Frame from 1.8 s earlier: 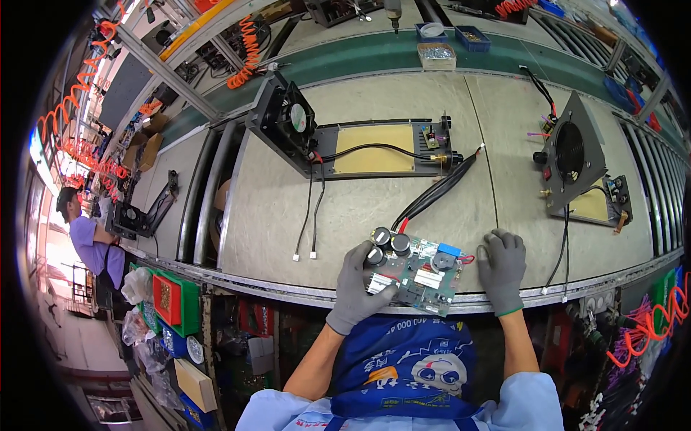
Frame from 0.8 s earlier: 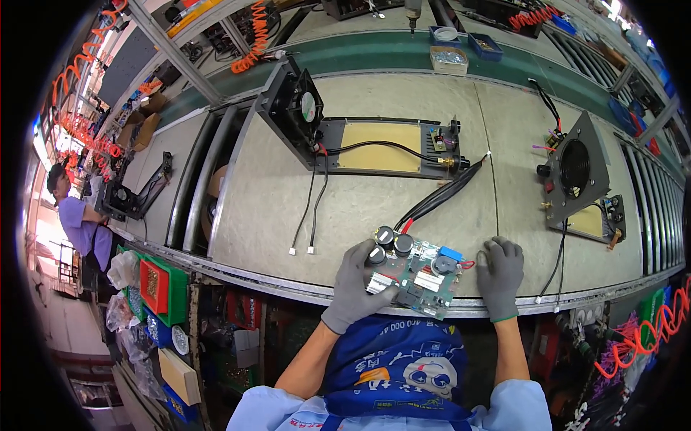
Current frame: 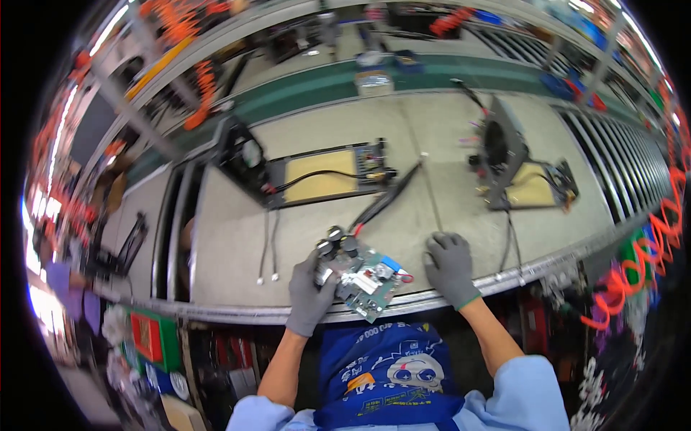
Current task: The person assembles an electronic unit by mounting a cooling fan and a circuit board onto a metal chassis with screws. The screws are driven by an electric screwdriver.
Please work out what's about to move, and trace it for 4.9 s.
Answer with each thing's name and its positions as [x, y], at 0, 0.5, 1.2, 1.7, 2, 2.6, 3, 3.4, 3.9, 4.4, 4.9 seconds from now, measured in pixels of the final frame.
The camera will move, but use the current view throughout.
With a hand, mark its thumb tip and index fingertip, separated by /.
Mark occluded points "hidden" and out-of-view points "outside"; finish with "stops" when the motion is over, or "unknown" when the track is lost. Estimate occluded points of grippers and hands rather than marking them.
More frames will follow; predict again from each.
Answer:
green circuit board with cables: [362, 276] [277, 252] [208, 261] stops
green circuit board with cables: hidden hidden hidden [388, 154] [388, 154] [388, 154] [383, 155] [385, 152] [392, 225] [393, 236] [401, 239]
metal chassis with cooling fan: [516, 167] [516, 167] [516, 167] [516, 167] [378, 199] [368, 221] [343, 247] [348, 245] [346, 240] [352, 243] [343, 242]
large grey pallet board: [313, 210] [274, 235] [228, 223] [218, 230] stops
large grey pallet board: [507, 181] [507, 181] [500, 184] [454, 197] [425, 198] [413, 189] stops
left hand: [334, 277]/[317, 252] [255, 264]/[240, 256] [302, 279]/[280, 260] [339, 266]/[320, 239] [334, 235]/[315, 209] [328, 249]/[329, 242] [311, 277]/[311, 271] [313, 277]/[302, 267] [319, 283]/[307, 272] [318, 287]/[294, 270] [318, 286]/[301, 271]
right hand: [428, 258]/[430, 242] [366, 289]/[376, 255] [467, 260]/[490, 231] [378, 288]/[406, 251] [348, 299]/[352, 278] [423, 192]/[429, 176] [370, 172]/[370, 149] [371, 168]/[374, 155] [387, 258]/[377, 227] [389, 269]/[380, 240] [390, 266]/[385, 237]

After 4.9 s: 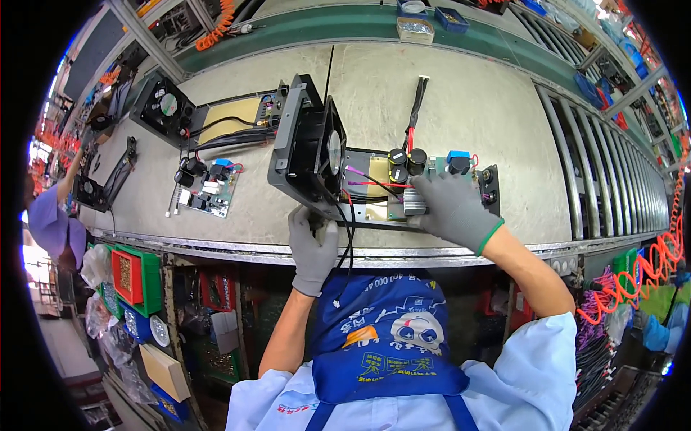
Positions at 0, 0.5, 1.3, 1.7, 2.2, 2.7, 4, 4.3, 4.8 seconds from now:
metal chassis with cooling fan: [362, 181] [349, 177] [346, 185] [365, 177] [366, 175] [348, 183] [379, 186] [384, 184] [368, 183]
left hand: [331, 225]/[314, 206] [301, 205]/[300, 190] [308, 195]/[310, 184] [337, 184]/[343, 173] [321, 176]/[320, 166] [313, 193]/[311, 181] [346, 223]/[336, 205] [346, 223]/[333, 199] [343, 219]/[334, 204]
right hand: [416, 214]/[416, 182] [398, 168]/[394, 163] [368, 173]/[366, 170] [379, 148]/[381, 157] [370, 150]/[372, 145] [365, 177]/[362, 172] [416, 211]/[395, 150] [411, 209]/[384, 151] [392, 209]/[379, 151]

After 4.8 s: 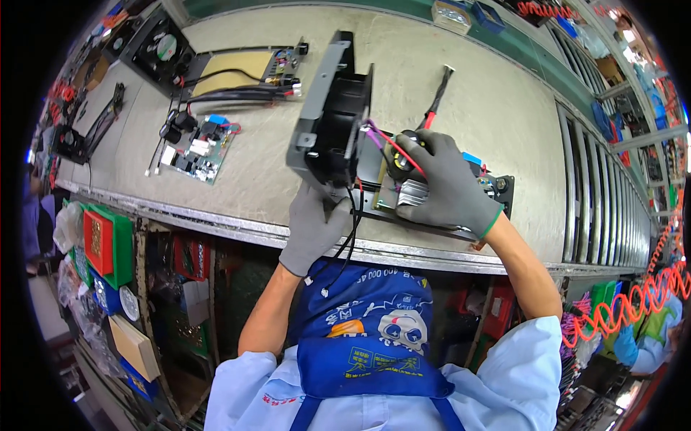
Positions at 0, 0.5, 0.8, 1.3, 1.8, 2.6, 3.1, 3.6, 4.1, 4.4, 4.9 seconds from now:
metal chassis with cooling fan: [370, 165] [346, 156] [345, 157] [346, 156] [339, 158] [335, 158] [332, 159] [328, 161] [335, 161] [338, 154] [348, 158]
left hand: [345, 204]/[338, 185] [333, 198]/[330, 188] [332, 197]/[328, 187] [334, 199]/[329, 187] [329, 197]/[326, 188] [327, 200]/[328, 185] [327, 203]/[327, 190] [323, 205]/[326, 184] [326, 201]/[330, 180] stops
right hand: [404, 203]/[402, 137] [386, 145]/[383, 142] [386, 152]/[383, 149] [370, 160]/[368, 159] [373, 147]/[374, 146] [371, 160]/[360, 151] [369, 159]/[355, 150] [356, 165]/[357, 156] [360, 162]/[359, 157] [357, 167]/[353, 158] [383, 149]/[385, 142]

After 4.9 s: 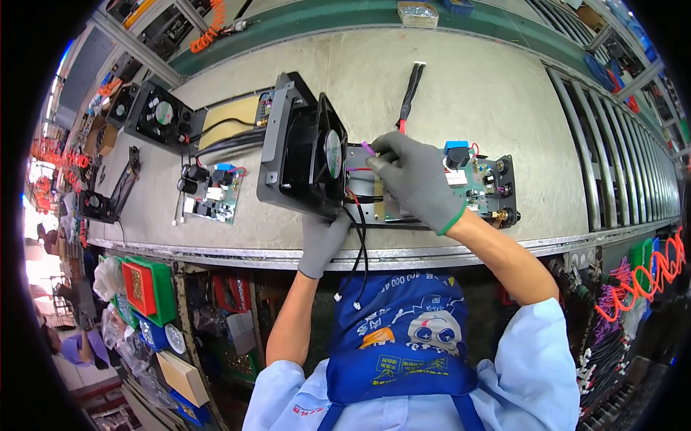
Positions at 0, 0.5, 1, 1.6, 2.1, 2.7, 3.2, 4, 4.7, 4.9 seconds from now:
metal chassis with cooling fan: [353, 175] [359, 174] [357, 173] [357, 173] [362, 169] [365, 168] [367, 165] [364, 171] [382, 173] [391, 174]
left hand: [338, 216]/[341, 195] [337, 223]/[321, 208] [363, 215]/[358, 208] [359, 216]/[366, 218] [351, 211]/[347, 201] [354, 208]/[354, 199] [357, 204]/[355, 200] [347, 206]/[346, 201] [359, 211]/[358, 204] [365, 214]/[356, 188]
right hand: [373, 161]/[374, 153] [384, 181]/[380, 176] [379, 210]/[370, 194] [379, 186]/[372, 176] [376, 178]/[375, 169] [382, 180]/[383, 171] [378, 178]/[382, 167] outside/[488, 423] [422, 222]/[435, 194] [424, 223]/[438, 198]

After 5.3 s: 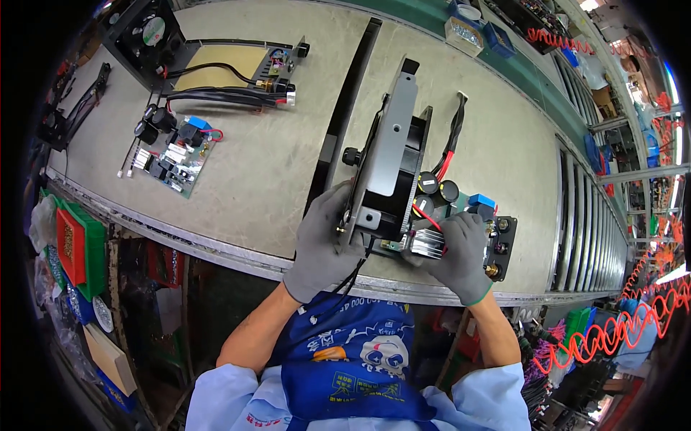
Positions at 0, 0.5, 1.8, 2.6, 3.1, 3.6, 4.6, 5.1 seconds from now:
green circuit board with cables: [447, 225] [451, 227] [442, 227] [447, 231] [452, 236] [430, 224] [425, 223] [424, 219]
metal chassis with cooling fan: [410, 196] [414, 199] [395, 193] [380, 191] [361, 189] [362, 188] [369, 192] [357, 182]
left hand: [353, 244]/[347, 204] [355, 247]/[352, 209] [354, 230]/[345, 225] [348, 230]/[346, 220] [352, 287]/[361, 274] [434, 259]/[471, 199] [427, 258]/[465, 199] [431, 257]/[468, 193]
right hand: [411, 251]/[439, 237] [415, 255]/[441, 237] [411, 254]/[436, 230] [417, 255]/[435, 223] [464, 280]/[484, 260] [452, 265]/[462, 257] [466, 253]/[471, 237] [483, 252]/[493, 236]

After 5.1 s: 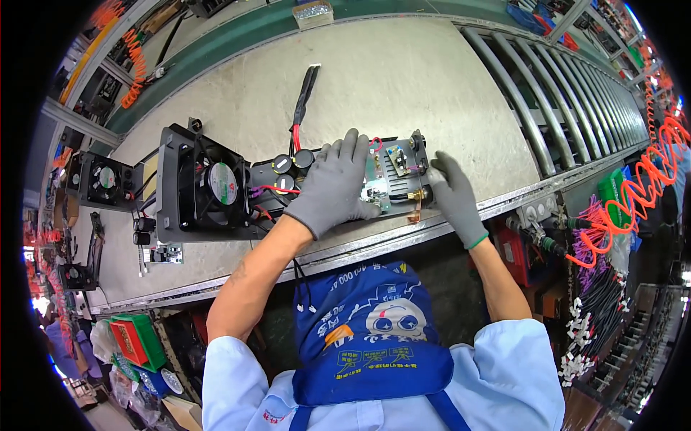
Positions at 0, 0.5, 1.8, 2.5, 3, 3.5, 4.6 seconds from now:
green circuit board with cables: [333, 181] [334, 180] [316, 179] stops
metal chassis with cooling fan: [259, 189] [258, 188] [263, 189] [263, 194] [283, 199] [315, 201] [284, 186]
electric screwdriver: hidden hidden hidden hidden outside outside [347, 170]
left hand: [373, 208]/[362, 134] [369, 204]/[359, 138] [264, 235]/[253, 228] [282, 245]/[259, 236] [298, 249]/[294, 241] [305, 257]/[283, 230] [174, 370]/[175, 373]
right hand: [425, 175]/[436, 153] [397, 199]/[420, 151] [423, 157]/[420, 141] [339, 125]/[332, 104] [313, 94]/[318, 70] outside [368, 156]/[376, 147]

